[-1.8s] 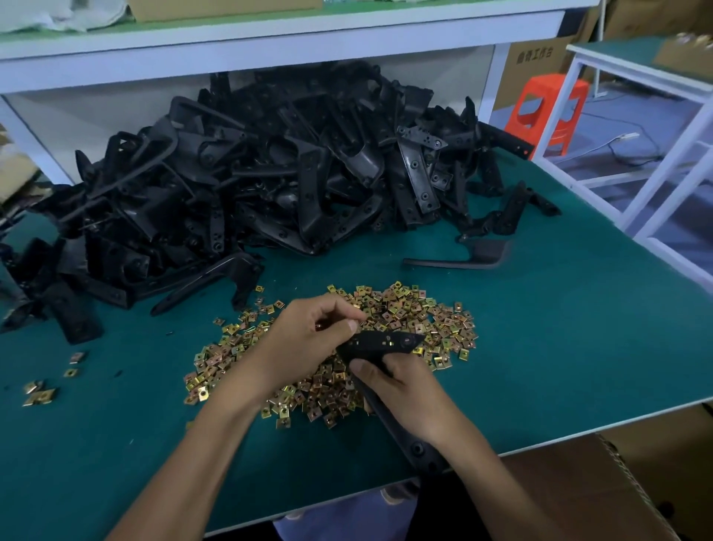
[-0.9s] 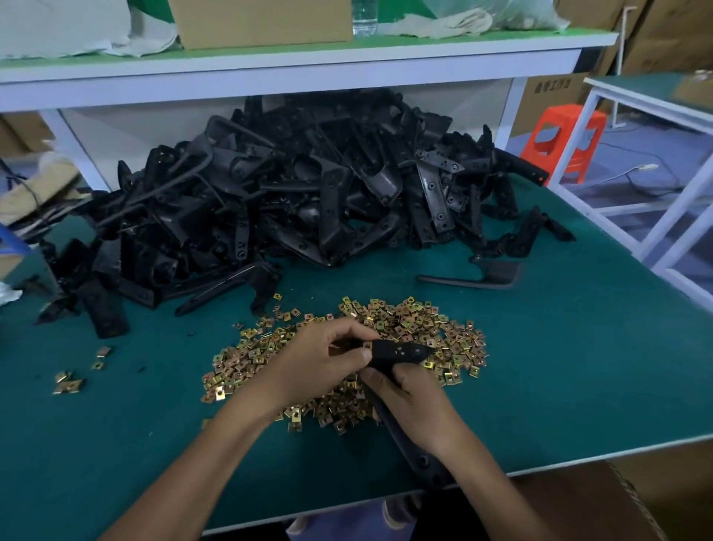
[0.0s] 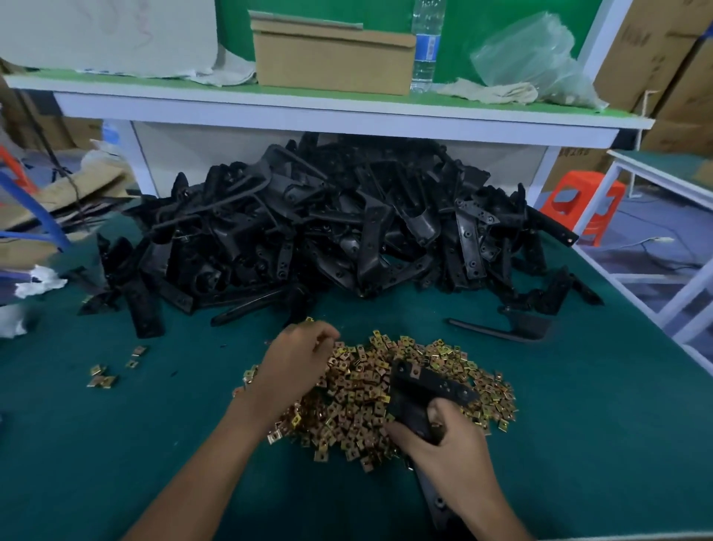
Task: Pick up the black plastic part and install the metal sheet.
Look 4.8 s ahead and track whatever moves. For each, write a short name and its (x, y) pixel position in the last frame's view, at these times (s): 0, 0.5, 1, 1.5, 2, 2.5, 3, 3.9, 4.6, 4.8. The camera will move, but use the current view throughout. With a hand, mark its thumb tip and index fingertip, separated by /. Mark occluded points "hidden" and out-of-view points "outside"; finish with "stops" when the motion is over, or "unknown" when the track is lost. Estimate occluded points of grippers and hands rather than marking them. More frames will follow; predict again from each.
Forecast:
black angled plastic part: (414, 413) (413, 413) (407, 418) (391, 417) (395, 411) (390, 414) (387, 415) (386, 420) (398, 414) (404, 407)
small brass metal clip: (414, 370) (416, 371) (401, 376) (378, 386) hidden hidden hidden hidden (376, 389) (378, 377)
small brass metal clip: hidden hidden hidden (383, 336) (409, 366) (406, 377) (407, 381) (405, 383) (410, 386) (415, 376)
left hand: (331, 336)/(340, 336) (342, 344)/(343, 349) (349, 329)/(367, 327) (374, 334)/(395, 328) (407, 369)/(427, 350) (400, 379)/(419, 367) (403, 383)/(419, 370) (399, 383)/(417, 375) (414, 405)/(416, 377) (422, 393)/(423, 361)
right hand: (386, 428)/(409, 418) (389, 427)/(413, 425) (411, 405)/(409, 415) (395, 410)/(409, 440) (389, 422)/(399, 435) (387, 421)/(388, 424) (392, 416)/(393, 433) (390, 416)/(398, 436) (405, 412)/(404, 426) (412, 401)/(408, 411)

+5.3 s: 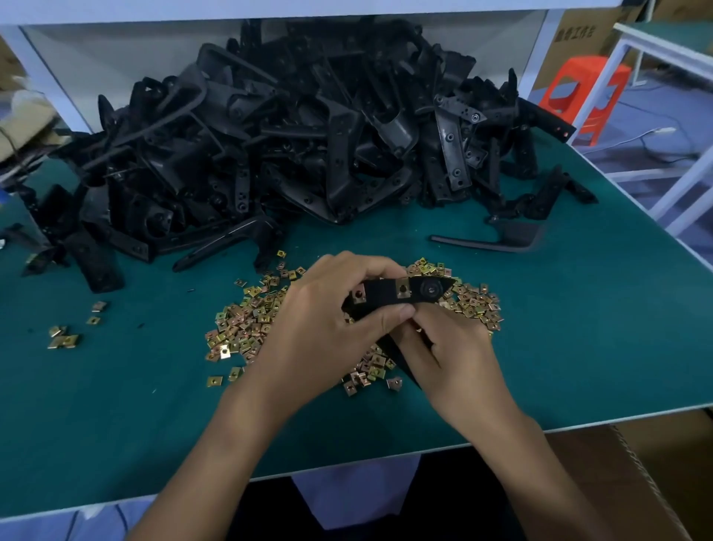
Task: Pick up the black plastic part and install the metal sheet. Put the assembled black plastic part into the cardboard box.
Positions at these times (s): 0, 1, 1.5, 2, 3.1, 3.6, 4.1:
black angled plastic part: (390, 323) hidden hidden outside hidden hidden hidden
black angled plastic part: (236, 232) hidden hidden hidden (406, 330) (407, 330) (393, 329)

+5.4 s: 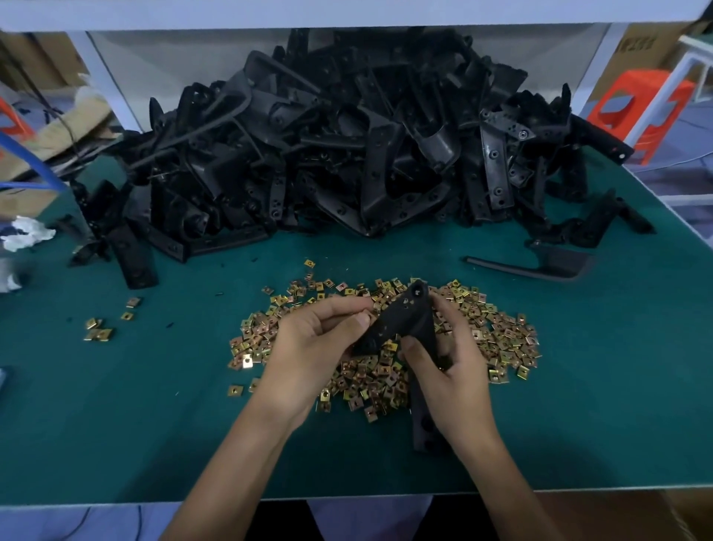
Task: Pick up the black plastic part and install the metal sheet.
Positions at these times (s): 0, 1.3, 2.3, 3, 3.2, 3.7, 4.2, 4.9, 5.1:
small brass metal clip: (371, 315) (383, 327) (383, 325) (378, 327) (377, 328) (376, 328) (375, 329) hidden hidden
small brass metal clip: hidden hidden hidden (370, 289) (375, 293) (384, 289) (395, 289) (404, 298) (401, 301)
left hand: (364, 317)/(373, 300) (397, 341)/(385, 310) (309, 253)/(303, 261) (365, 291)/(388, 281) (374, 297)/(380, 285) (376, 287)/(398, 281) (388, 295)/(395, 290) (408, 302)/(408, 293) (416, 320)/(402, 291)

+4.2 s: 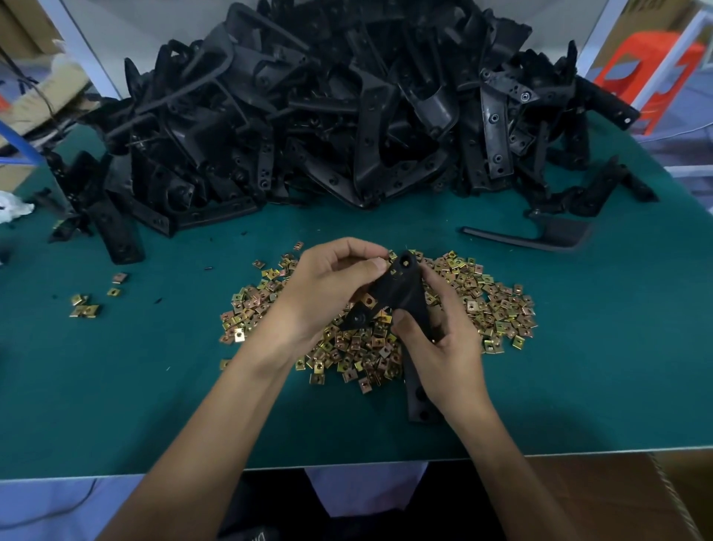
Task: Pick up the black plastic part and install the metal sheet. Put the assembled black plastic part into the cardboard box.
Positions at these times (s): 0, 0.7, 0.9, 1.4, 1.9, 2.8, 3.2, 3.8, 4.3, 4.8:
black angled plastic part: (408, 303) (412, 305) (415, 307) (418, 306) (486, 321) outside hidden hidden hidden hidden
black angled plastic part: (544, 236) (544, 236) (544, 236) (544, 236) (544, 236) (544, 236) (544, 236) (533, 240) (534, 247) (501, 274)
small brass metal clip: (369, 301) hidden hidden hidden (440, 300) hidden hidden hidden hidden hidden
small brass metal clip: (389, 259) (399, 268) (396, 271) (399, 272) (482, 281) hidden hidden hidden hidden hidden
left hand: (382, 265)/(389, 260) (402, 272)/(402, 263) (410, 290)/(397, 261) (414, 285)/(397, 271) (481, 304)/(475, 272) (703, 494)/outside (457, 336)/(477, 327) (360, 310)/(372, 296) (416, 280)/(413, 282) (420, 302)/(413, 296)
right hand: (398, 313)/(417, 266) (400, 313)/(420, 267) (402, 312)/(422, 266) (400, 310)/(425, 263) (472, 317)/(509, 278) outside (618, 313)/(613, 307) (535, 222)/(562, 232) (525, 242)/(547, 238) (491, 266)/(513, 232)

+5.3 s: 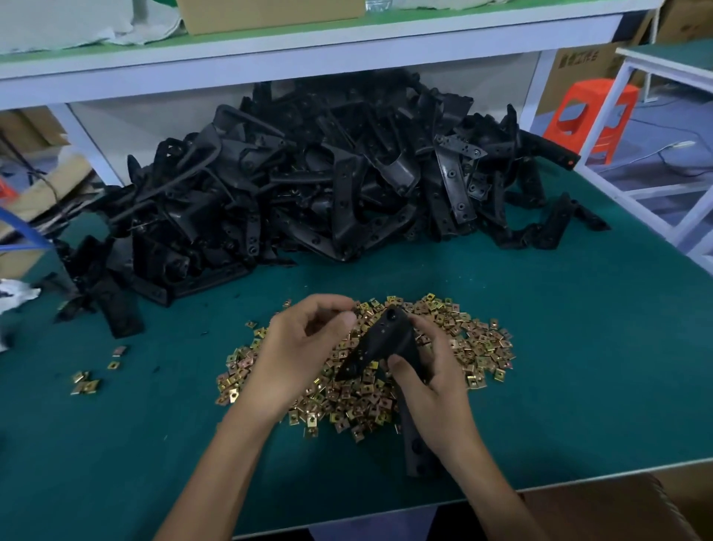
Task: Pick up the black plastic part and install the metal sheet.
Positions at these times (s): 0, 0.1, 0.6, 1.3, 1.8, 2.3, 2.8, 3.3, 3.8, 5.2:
small brass metal clip: (355, 312) (355, 317) (359, 330) (361, 330) (357, 330) (350, 338) (362, 350) (360, 348) (359, 347) hidden
left hand: (350, 314)/(355, 301) (353, 320)/(356, 307) (358, 332)/(358, 323) (361, 332)/(361, 325) (353, 334)/(362, 321) (345, 339)/(355, 333) (365, 356)/(368, 342) (370, 341)/(365, 342) (314, 301)/(323, 310) (368, 317)/(378, 311)

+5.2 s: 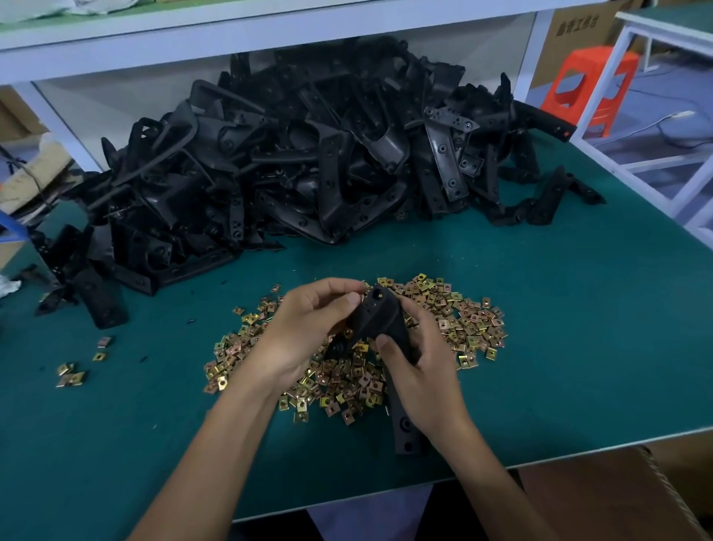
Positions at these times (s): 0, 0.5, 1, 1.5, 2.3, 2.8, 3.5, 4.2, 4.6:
black angled plastic part: (388, 332) (387, 333) (387, 333) (386, 333) (396, 331) (400, 332) (486, 346) outside hidden
small brass metal clip: hidden hidden hidden (346, 337) (359, 322) (369, 313) (448, 321) outside hidden
small brass metal clip: (362, 294) (360, 290) (359, 293) (361, 291) (371, 303) (405, 297) (491, 312) outside hidden
left hand: (355, 300)/(366, 293) (348, 291)/(365, 281) (348, 292)/(368, 286) (358, 297)/(364, 285) (386, 316)/(376, 309) (391, 323)/(372, 310) (469, 340)/(458, 318) (642, 502)/(692, 493) (494, 414)/(511, 405)
right hand: (381, 337)/(393, 299) (379, 336)/(392, 300) (379, 337)/(393, 300) (378, 340)/(389, 300) (382, 332)/(395, 295) (389, 328)/(419, 292) (469, 340)/(497, 315) outside outside

